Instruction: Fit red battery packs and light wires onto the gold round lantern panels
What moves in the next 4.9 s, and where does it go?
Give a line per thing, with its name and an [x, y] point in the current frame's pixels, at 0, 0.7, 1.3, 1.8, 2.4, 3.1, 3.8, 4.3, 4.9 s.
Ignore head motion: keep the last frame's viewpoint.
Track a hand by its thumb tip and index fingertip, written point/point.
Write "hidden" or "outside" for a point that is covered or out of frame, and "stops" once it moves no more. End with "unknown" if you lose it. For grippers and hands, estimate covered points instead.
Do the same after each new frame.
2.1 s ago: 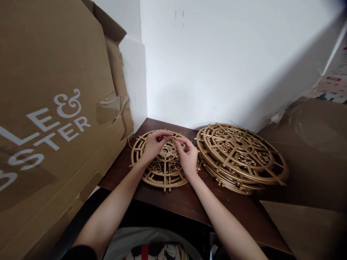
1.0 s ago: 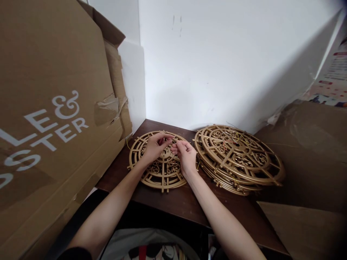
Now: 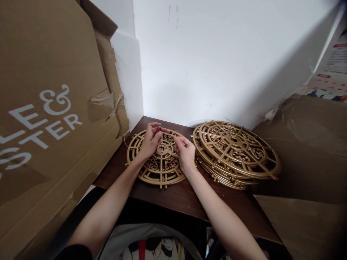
small red cylindrical pack with thin wire: [158, 131] [162, 140] [162, 140] [160, 150] [160, 153] [162, 152] [161, 149] [155, 140] [154, 139]
left hand: [163, 131]/[161, 126] [174, 140]/[172, 134] [175, 141]/[175, 137] [172, 139]/[168, 136] [173, 141]/[171, 138] [174, 142]/[173, 138] [171, 137]/[167, 134] [153, 125]/[150, 126] [151, 125]/[148, 126]
right hand: [175, 137]/[175, 139] [176, 137]/[176, 138] [176, 138]/[175, 139] [176, 137]/[176, 134] [174, 138]/[173, 138] [175, 138]/[174, 139] [179, 137]/[176, 135] [160, 148]/[160, 147] [158, 150]/[157, 154]

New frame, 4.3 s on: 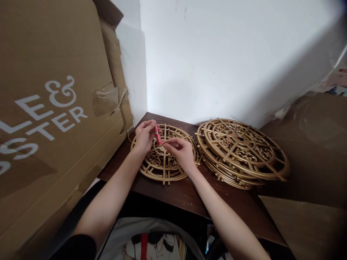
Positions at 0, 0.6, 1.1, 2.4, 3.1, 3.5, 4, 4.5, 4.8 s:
right hand: [164, 144]/[164, 143] [161, 146]/[160, 151] [160, 147]/[158, 148] [161, 148]/[160, 150] [172, 139]/[170, 139] [160, 148]/[160, 150] [162, 147]/[162, 150] [160, 148]/[160, 150] [159, 148]/[158, 149]

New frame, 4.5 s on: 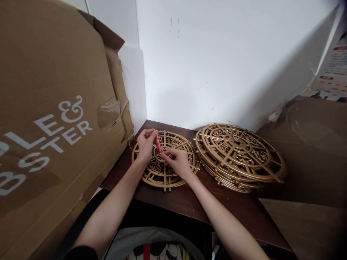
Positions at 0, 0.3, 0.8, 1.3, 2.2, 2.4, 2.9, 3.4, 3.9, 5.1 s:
left hand: [158, 130]/[154, 131] [158, 131]/[155, 131] [158, 131]/[155, 131] [159, 132]/[156, 132] [157, 132]/[154, 132] [157, 132]/[154, 132] [157, 132]/[154, 132] [158, 131]/[155, 132] [166, 134]/[165, 133] [170, 137]/[170, 139]
right hand: [161, 155]/[160, 157] [160, 155]/[159, 156] [158, 156]/[156, 158] [158, 157]/[157, 159] [158, 157]/[158, 158] [158, 158]/[158, 159] [158, 157]/[158, 157] [158, 157]/[157, 158] [176, 144]/[174, 145] [190, 140]/[185, 137]

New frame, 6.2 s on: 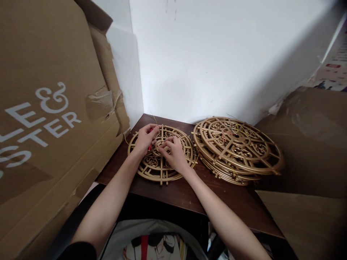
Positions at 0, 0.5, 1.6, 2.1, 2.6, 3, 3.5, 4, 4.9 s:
small red cylindrical pack with thin wire: [150, 144] [149, 144] [153, 147] [153, 147] [156, 147] [157, 149] [160, 140] stops
left hand: [161, 127]/[160, 128] [158, 130]/[158, 126] [172, 137]/[169, 138] [171, 139]/[168, 137] [166, 131]/[164, 128] [170, 138]/[171, 135] [172, 141]/[171, 135] stops
right hand: [159, 148]/[160, 149] [167, 138]/[167, 140] [169, 138]/[170, 138] [170, 137]/[171, 138] [167, 139]/[166, 139] [170, 138]/[170, 138] stops

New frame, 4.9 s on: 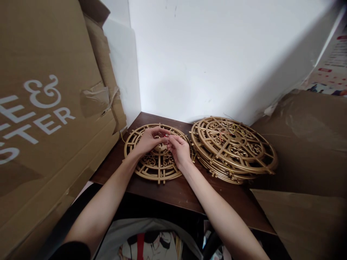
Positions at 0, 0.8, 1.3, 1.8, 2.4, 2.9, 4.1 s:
small red cylindrical pack with thin wire: [157, 139] [154, 143] [152, 148] [154, 147] [148, 140] [148, 141] [151, 144]
left hand: [169, 139]/[170, 135] [169, 138]/[168, 135] [164, 133]/[163, 131] [165, 133]/[164, 132] [153, 126]/[151, 128] [153, 127]/[150, 129] [154, 130]/[151, 132]
right hand: [169, 136]/[169, 138] [170, 136]/[173, 133] [162, 141]/[164, 138] [160, 143]/[160, 144] [154, 150]/[154, 151] [150, 154]/[151, 156] [152, 151]/[155, 157]

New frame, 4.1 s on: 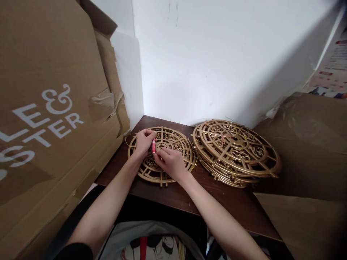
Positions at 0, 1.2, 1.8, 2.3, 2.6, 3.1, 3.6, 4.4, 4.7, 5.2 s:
small red cylindrical pack with thin wire: [153, 146] [151, 154] [151, 152] [150, 151] [151, 152] [150, 152] [150, 150] [150, 149] [151, 148] [148, 147]
left hand: [157, 132]/[154, 135] [171, 138]/[169, 141] [161, 128]/[162, 131] [159, 127]/[160, 130] [158, 128]/[160, 130] [157, 128]/[159, 129] [154, 127]/[156, 128] [159, 130]/[156, 121] [164, 133]/[164, 130] [152, 127]/[151, 122]
right hand: [155, 153]/[157, 159] [179, 134]/[175, 136] [164, 150]/[159, 147] [164, 150]/[157, 149] [169, 152]/[157, 149] [163, 150]/[159, 149] [171, 141]/[167, 139] [176, 138]/[173, 137] [172, 141]/[170, 136] [173, 139]/[171, 137]

